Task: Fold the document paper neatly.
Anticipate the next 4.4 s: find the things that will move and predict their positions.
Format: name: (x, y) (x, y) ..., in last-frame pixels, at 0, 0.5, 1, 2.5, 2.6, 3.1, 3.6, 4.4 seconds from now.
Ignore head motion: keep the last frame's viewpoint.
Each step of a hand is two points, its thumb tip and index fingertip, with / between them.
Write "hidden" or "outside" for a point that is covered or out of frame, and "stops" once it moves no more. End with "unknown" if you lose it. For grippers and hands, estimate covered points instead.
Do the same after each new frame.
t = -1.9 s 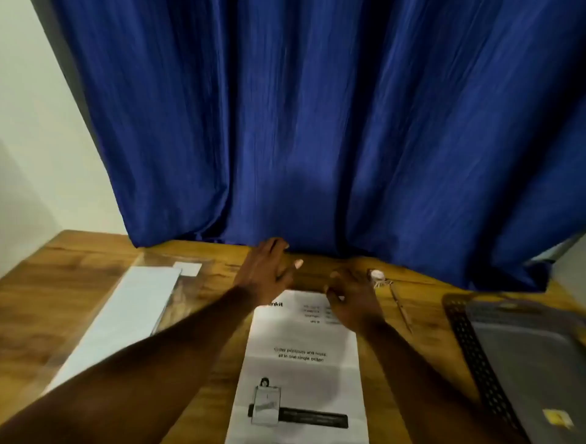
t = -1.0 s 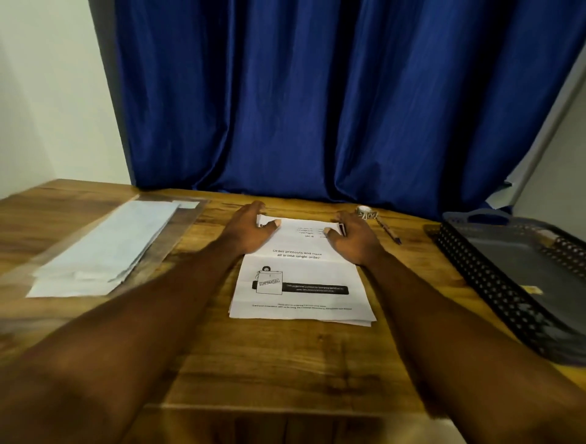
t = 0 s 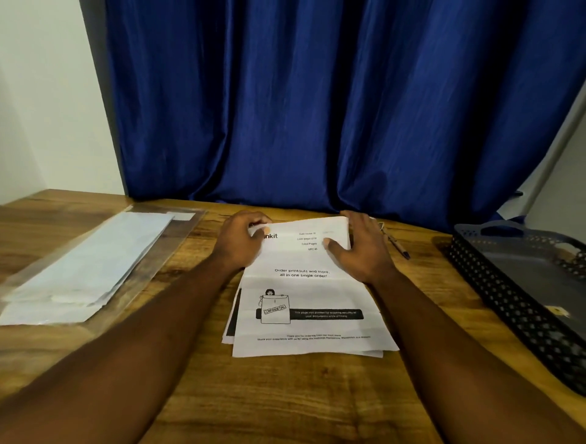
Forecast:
white printed document sheet: (308, 284) (306, 279) (308, 282) (301, 271) (303, 265) (305, 268) (294, 271) (302, 263)
left hand: (264, 229)/(270, 226) (276, 230)/(282, 222) (291, 243)/(286, 243) (271, 233)/(289, 220) (276, 230)/(290, 219) (286, 257)/(284, 252) (289, 258)/(276, 259) (285, 252)/(282, 247)
right hand: (325, 239)/(344, 212) (335, 235)/(336, 224) (327, 245)/(326, 246) (316, 256)/(322, 218) (321, 249)/(326, 221) (332, 254)/(321, 249) (294, 254)/(296, 236) (312, 249)/(329, 222)

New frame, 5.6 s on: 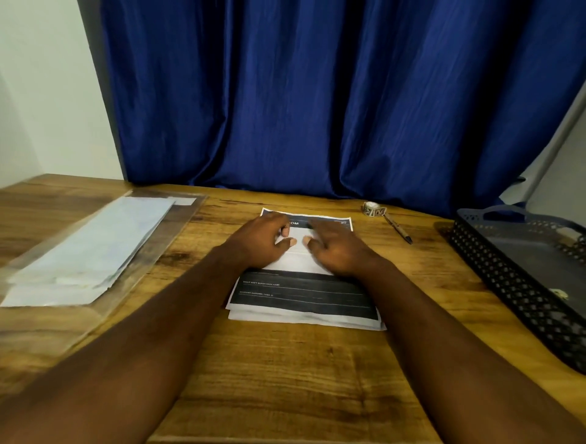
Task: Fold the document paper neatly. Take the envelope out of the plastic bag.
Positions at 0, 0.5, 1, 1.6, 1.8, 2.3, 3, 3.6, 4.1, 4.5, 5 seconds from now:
white printed document sheet: (299, 252) (309, 250) (301, 251) (303, 255) (314, 250) (284, 262) stops
clear plastic bag of envelopes: (97, 247) (97, 247) (97, 247) (87, 247) (98, 236) (146, 232) (127, 230) (126, 228) (123, 229) (124, 229) (129, 224)
left hand: (295, 240)/(289, 235) (293, 237)/(291, 219) (296, 223)/(285, 209) (200, 246)/(166, 236) (201, 239)/(188, 236) (185, 224)/(180, 221) (136, 218)/(146, 220) (137, 214)/(142, 211) (124, 215)/(132, 208) (122, 216)/(129, 212) (137, 241)/(136, 225)
right hand: (304, 236)/(308, 220) (324, 236)/(336, 221) (319, 232)/(327, 220) (253, 235)/(257, 212) (236, 235)/(244, 215) (210, 251)/(210, 229) (136, 246)/(134, 231) (167, 242)/(168, 237) (150, 227)/(147, 222) (158, 221)/(157, 213) (162, 230)/(160, 220)

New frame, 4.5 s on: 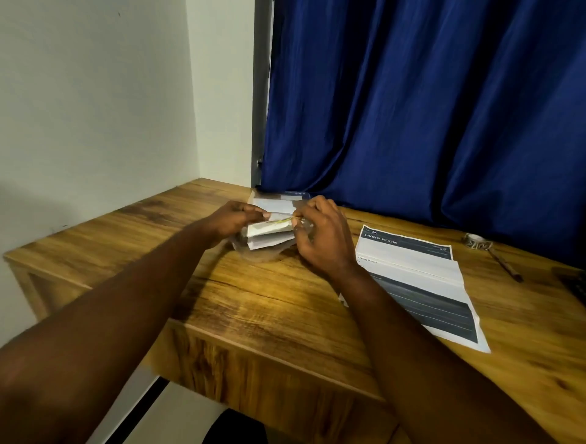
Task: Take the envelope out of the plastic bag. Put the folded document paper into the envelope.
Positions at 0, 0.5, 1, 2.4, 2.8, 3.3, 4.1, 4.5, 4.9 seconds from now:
long white envelope: hidden (275, 219) (276, 225) (310, 197) (366, 183) (374, 214) (352, 233) (352, 232) (358, 228)
clear plastic bag of envelopes: (275, 224) (276, 221) (274, 222) (275, 221) (285, 220) (285, 222) (303, 221) stops
left hand: (267, 215)/(269, 213) (274, 235)/(272, 223) (274, 241)/(276, 232) (267, 236)/(260, 228) (280, 240)/(274, 238) (314, 224)/(296, 223) (401, 258)/(396, 205) (397, 263)/(400, 204) (402, 261)/(412, 201)
right hand: (297, 222)/(295, 217) (294, 230)/(292, 222) (287, 235)/(286, 232) (350, 162)/(344, 154) (448, 163)/(443, 154) (437, 217)/(438, 207) (413, 229)/(410, 224) (408, 238)/(408, 228) (405, 241)/(404, 231)

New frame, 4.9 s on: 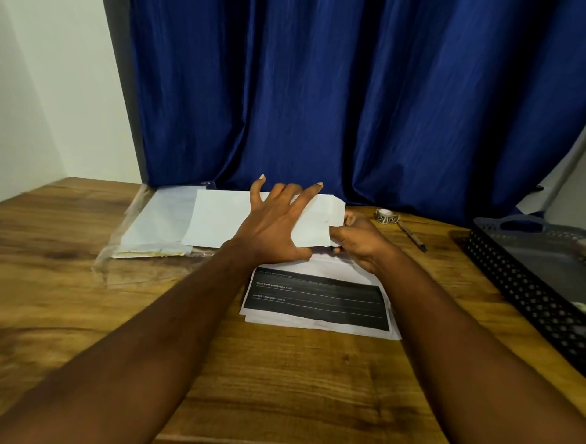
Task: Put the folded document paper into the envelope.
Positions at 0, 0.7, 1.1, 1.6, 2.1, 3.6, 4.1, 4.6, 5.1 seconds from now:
white printed document sheet: (328, 265) (328, 265) (320, 264) (329, 238) (354, 204) (337, 249) (329, 244) (328, 246) (322, 236)
long white envelope: (264, 220) (272, 220) (246, 218) (244, 216) (241, 219) (236, 229) (238, 227) (233, 227) (230, 227)
left hand: (313, 250)/(316, 183) (316, 250)/(318, 183) (298, 244)/(292, 181) (297, 242)/(289, 176) (295, 244)/(284, 179) (282, 205)/(285, 204) (285, 202)/(286, 205) (281, 199)/(282, 200) (273, 198)/(276, 197)
right hand: (315, 228)/(315, 217) (316, 232)/(317, 216) (309, 247)/(320, 224) (313, 247)/(324, 225) (362, 195)/(366, 197) (331, 230)/(331, 216) (339, 219)/(335, 222) (341, 222)/(346, 232) (341, 218)/(345, 221)

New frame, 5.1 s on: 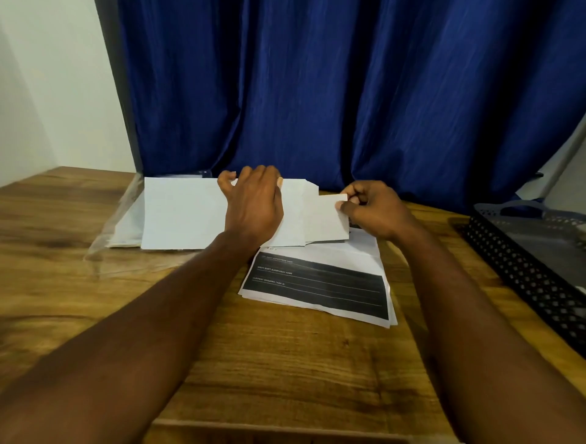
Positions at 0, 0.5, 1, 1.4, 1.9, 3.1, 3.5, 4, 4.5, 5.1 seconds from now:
long white envelope: (227, 213) (225, 212) (228, 209) (234, 212) (238, 213) (245, 236) (246, 236) (245, 236) (247, 232) (281, 218)
left hand: (271, 184)/(274, 182) (273, 182)/(275, 181) (275, 183)/(277, 178) (278, 182)/(280, 179) (282, 184)/(283, 181) (311, 235)/(311, 218) (308, 232)/(313, 217) (313, 234)/(304, 207) (288, 213)/(288, 207) (320, 217)/(319, 212)
right hand: (340, 203)/(345, 206) (337, 201)/(334, 199) (314, 208)/(319, 204) (306, 214)/(317, 196) (300, 222)/(305, 204) (318, 227)/(321, 223) (315, 227)/(319, 215) (319, 250)/(318, 219) (313, 236)/(325, 207) (346, 233)/(343, 229)

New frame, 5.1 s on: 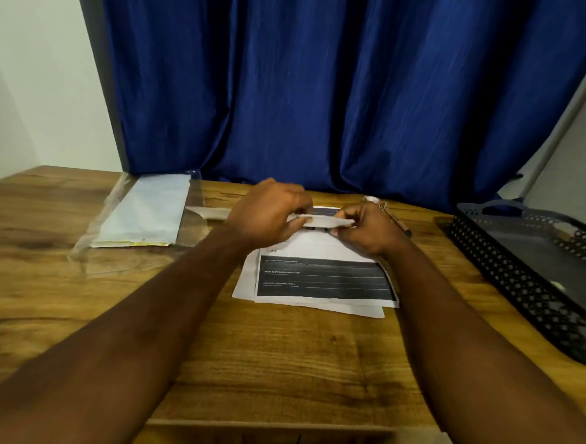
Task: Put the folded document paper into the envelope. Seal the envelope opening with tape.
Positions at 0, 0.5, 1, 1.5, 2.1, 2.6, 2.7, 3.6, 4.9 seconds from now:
long white envelope: (271, 218) (272, 239) (265, 240) stops
small patterned tape roll: (372, 201) (372, 201) (371, 203) (368, 199) (314, 199) (313, 203) (314, 203) (305, 195) (346, 190)
left hand: (309, 216)/(309, 212) (331, 254)/(314, 245) (340, 234)/(327, 228) (336, 225)/(328, 216) (311, 199)/(310, 180) (309, 193)/(317, 190) (304, 191)/(311, 188) (311, 195)/(294, 176) (323, 226)/(318, 207)
right hand: (336, 233)/(333, 229) (351, 230)/(337, 227) (363, 222)/(375, 200) (370, 209)/(374, 198) (320, 207)/(318, 207) (316, 207)/(314, 201) (317, 212)/(315, 199) (313, 210)/(307, 200) (345, 190)/(345, 193)

